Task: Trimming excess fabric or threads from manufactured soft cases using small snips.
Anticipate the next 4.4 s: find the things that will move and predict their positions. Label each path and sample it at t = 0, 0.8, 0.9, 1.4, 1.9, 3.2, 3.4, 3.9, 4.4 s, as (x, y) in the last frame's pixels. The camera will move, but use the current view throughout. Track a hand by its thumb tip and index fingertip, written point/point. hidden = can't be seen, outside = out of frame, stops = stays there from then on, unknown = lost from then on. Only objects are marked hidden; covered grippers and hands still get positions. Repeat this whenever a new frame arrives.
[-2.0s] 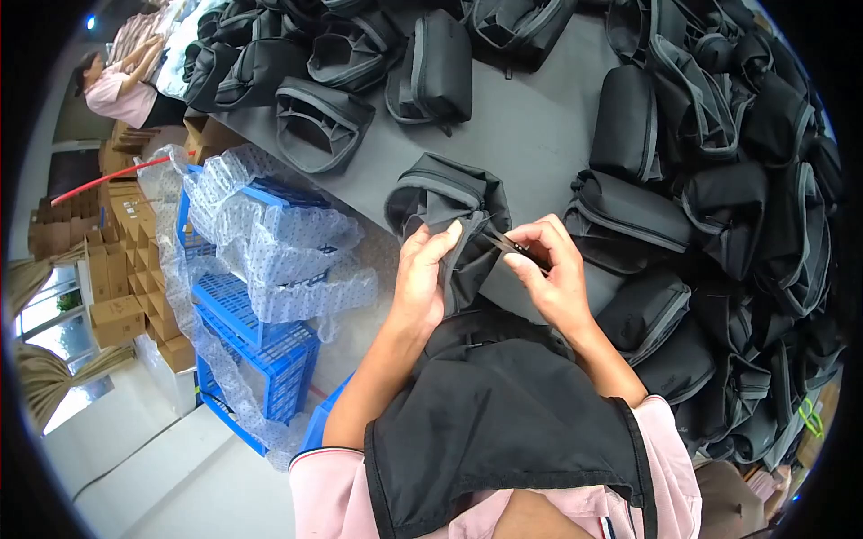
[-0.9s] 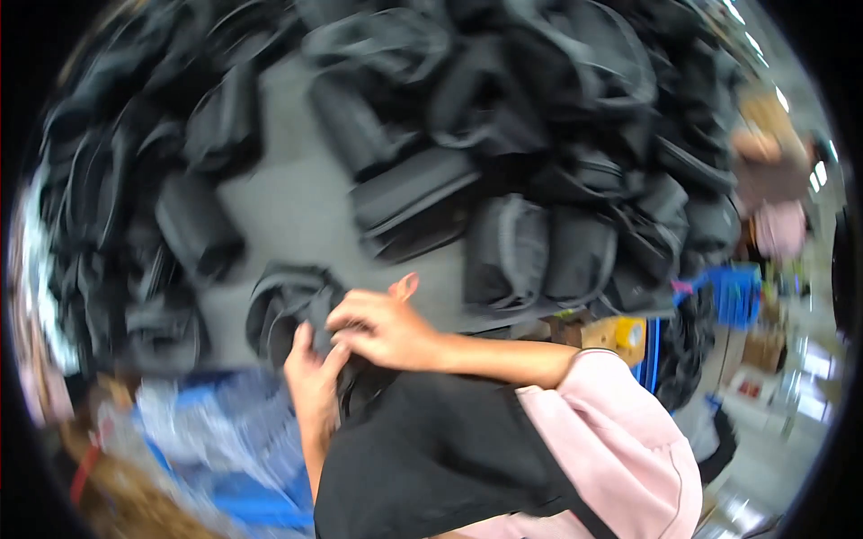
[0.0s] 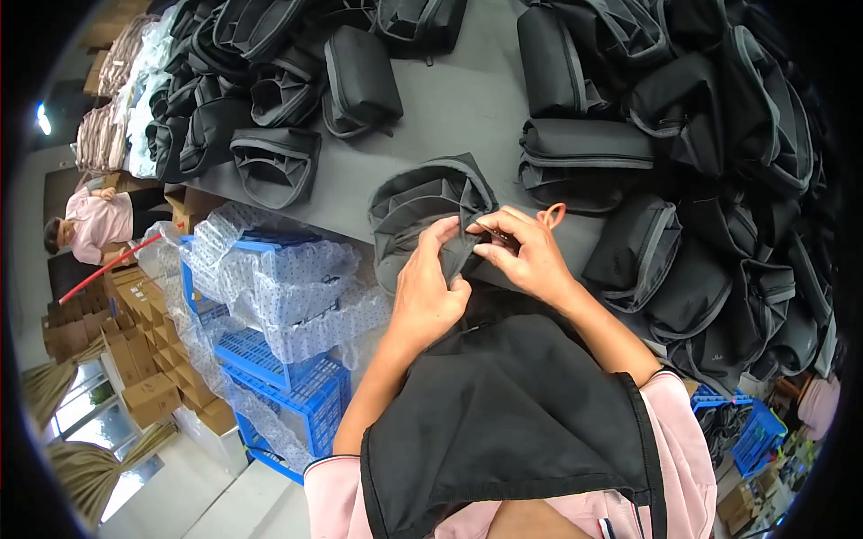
small black thread snips with orange loop: (496, 236) (506, 223) (518, 217) (490, 256) (499, 269) (493, 229) (504, 229) (478, 158) (499, 230)
black zip pouch with gray lining: (431, 222) (439, 229) (435, 211) (440, 209) (437, 211) (435, 200) (419, 187) (408, 200) (412, 193)
left hand: (459, 274)/(451, 223) (454, 269)/(464, 268) (457, 249)/(467, 241) (465, 264)/(473, 249) (460, 268)/(467, 252) (443, 211)/(460, 218) (397, 138)/(427, 140) (455, 180)/(454, 192) (461, 177)/(446, 184)
right hand: (484, 246)/(476, 229) (487, 242)/(488, 229) (498, 227)/(510, 203) (498, 268)/(500, 247) (500, 278)/(504, 258) (499, 244)/(502, 224) (471, 236)/(500, 203) (457, 169)/(464, 170) (486, 223)/(493, 214)

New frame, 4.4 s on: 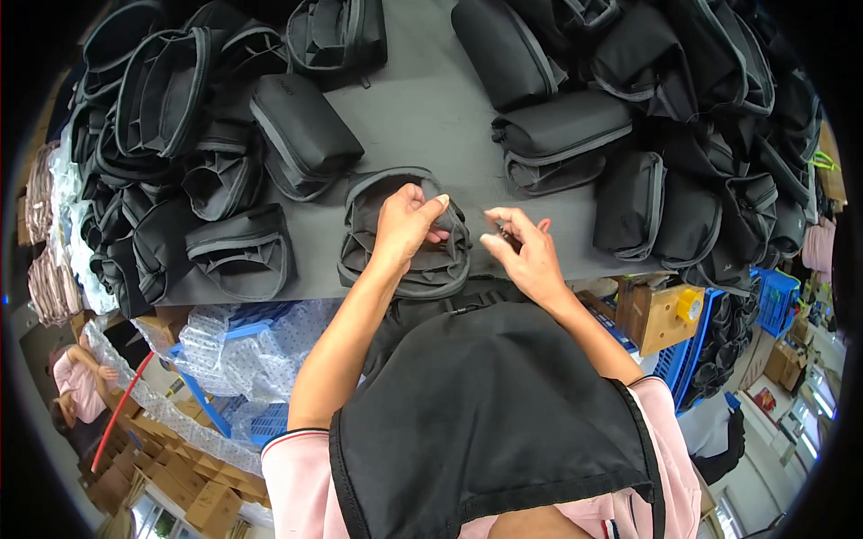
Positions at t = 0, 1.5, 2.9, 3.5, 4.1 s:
small black thread snips with orange loop: (506, 236) (467, 202) (490, 220) (458, 186) (495, 183)
left hand: (447, 197)/(433, 208) (431, 220)/(422, 214) (445, 206)/(428, 213) (455, 227)/(443, 226) (472, 221)/(451, 203)
right hand: (491, 235)/(492, 222) (456, 216)/(458, 210) (488, 230)/(486, 212) (447, 206)/(460, 193) (475, 193)/(484, 181)

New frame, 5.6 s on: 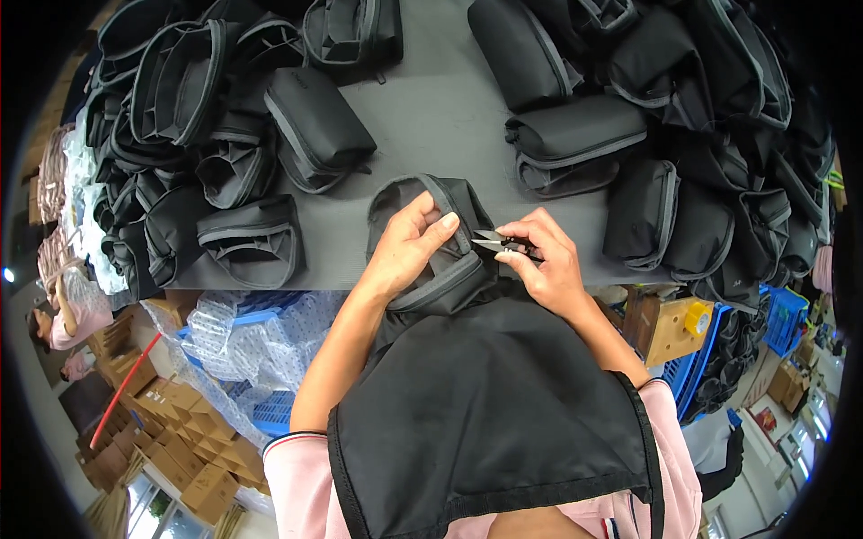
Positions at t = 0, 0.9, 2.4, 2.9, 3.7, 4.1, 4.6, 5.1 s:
small black thread snips with orange loop: (506, 244) (506, 253) (572, 210) (590, 151) (486, 230) (487, 156) (509, 198) (499, 220)
black zip pouch with gray lining: (431, 243) (430, 247) (182, 83) stops
black zip pouch with gray lining: (574, 141) (574, 141) (574, 141) (574, 141) (439, 234) (421, 216) (405, 186) (414, 217)
left hand: (457, 218)/(464, 202) (440, 217)/(449, 201) (136, 128)/(122, 126) (471, 171)/(468, 127) (397, 222)/(408, 205) (439, 222)/(444, 210) (428, 233)/(416, 191) (457, 221)/(443, 222)
right hand: (503, 253)/(506, 231) (500, 264)/(502, 240) (570, 192)/(563, 180) (577, 159)/(577, 125) (473, 252)/(456, 244) (470, 177)/(479, 163) (478, 208)/(475, 210) (469, 236)/(477, 241)

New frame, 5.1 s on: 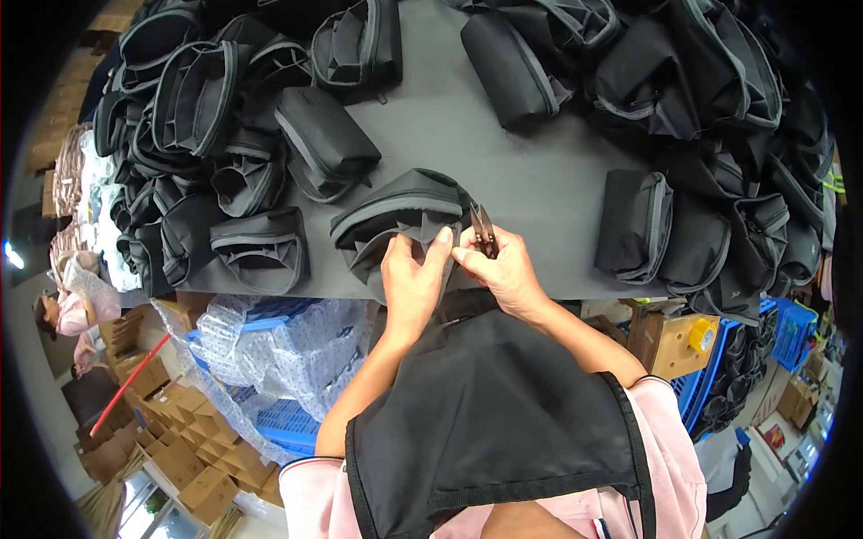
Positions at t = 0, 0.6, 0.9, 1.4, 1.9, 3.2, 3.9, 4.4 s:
small black thread snips with orange loop: (484, 233) (497, 224) (497, 217) (502, 242) (500, 240) (502, 238) (507, 230) (511, 255)
black zip pouch with gray lining: (402, 229) (410, 232) (411, 228) (408, 225) (412, 230) (412, 231) (407, 220) (409, 209)
left hand: (445, 234)/(434, 235) (472, 248)/(445, 256) (469, 254)/(426, 277) (463, 247)/(453, 244) (470, 256)/(455, 251) (474, 259)/(449, 264) (471, 247)/(456, 248) (461, 219)/(460, 227)
right hand: (456, 248)/(464, 253) (475, 235)/(482, 244) (474, 231)/(474, 240) (492, 251)/(494, 234) (497, 248)/(497, 231) (505, 247)/(504, 230) (500, 241)/(500, 222) (499, 260)/(502, 244)

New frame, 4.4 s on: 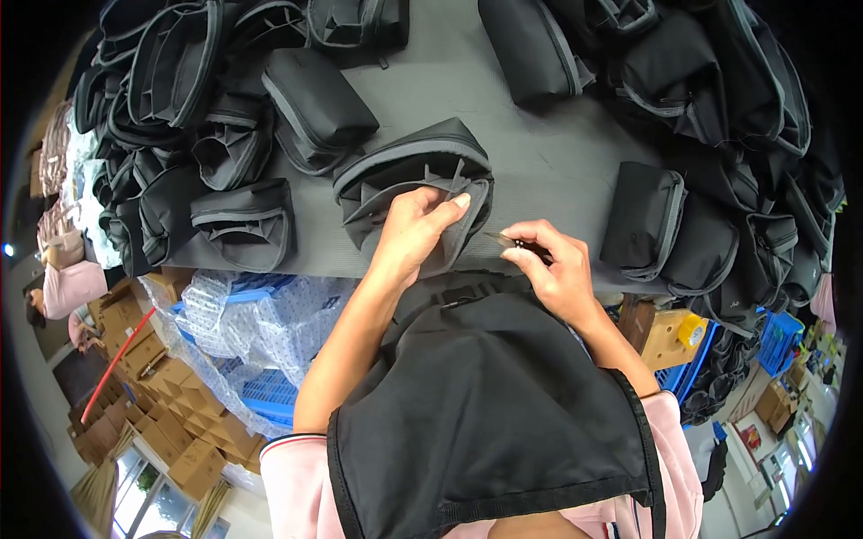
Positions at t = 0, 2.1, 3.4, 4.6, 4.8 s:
small black thread snips with orange loop: (519, 244) (514, 255) (520, 250) (524, 227) (517, 224)
black zip pouch with gray lining: (415, 191) (427, 222) (404, 219) (421, 195) (422, 197)
left hand: (467, 201)/(465, 208) (476, 266)/(472, 247) (400, 191)/(429, 187) (469, 179)/(459, 180) (469, 181)/(459, 184)
right hand: (506, 248)/(509, 231) (511, 258)/(514, 239) (488, 267)/(505, 230) (514, 236)/(524, 214) (514, 232)/(518, 212)

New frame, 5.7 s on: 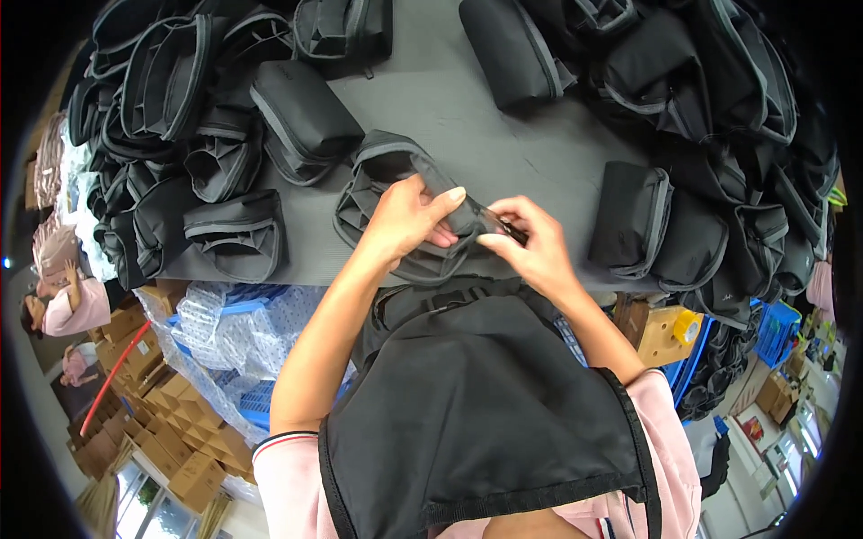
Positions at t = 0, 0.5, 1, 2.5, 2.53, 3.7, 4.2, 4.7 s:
small black thread snips with orange loop: (507, 228) (490, 202) (504, 194) (470, 170) (468, 170) (513, 210) (520, 237) (504, 246)
black zip pouch with gray lining: (411, 209) (401, 177) (412, 206) (419, 212) (419, 213) (431, 233) stops
left hand: (453, 192)/(446, 200) (460, 236)/(444, 187) (462, 195)/(438, 190) (470, 197)/(455, 189) (472, 199)/(457, 190) (484, 234)/(475, 231) (475, 215)/(466, 224) (461, 207)/(461, 217)
right hand: (481, 237)/(493, 220) (465, 203)/(485, 202) (478, 198)/(485, 194) (476, 166)/(480, 158) (479, 166)/(480, 160) (514, 219)/(515, 199) (519, 247)/(522, 230) (507, 254)/(506, 234)

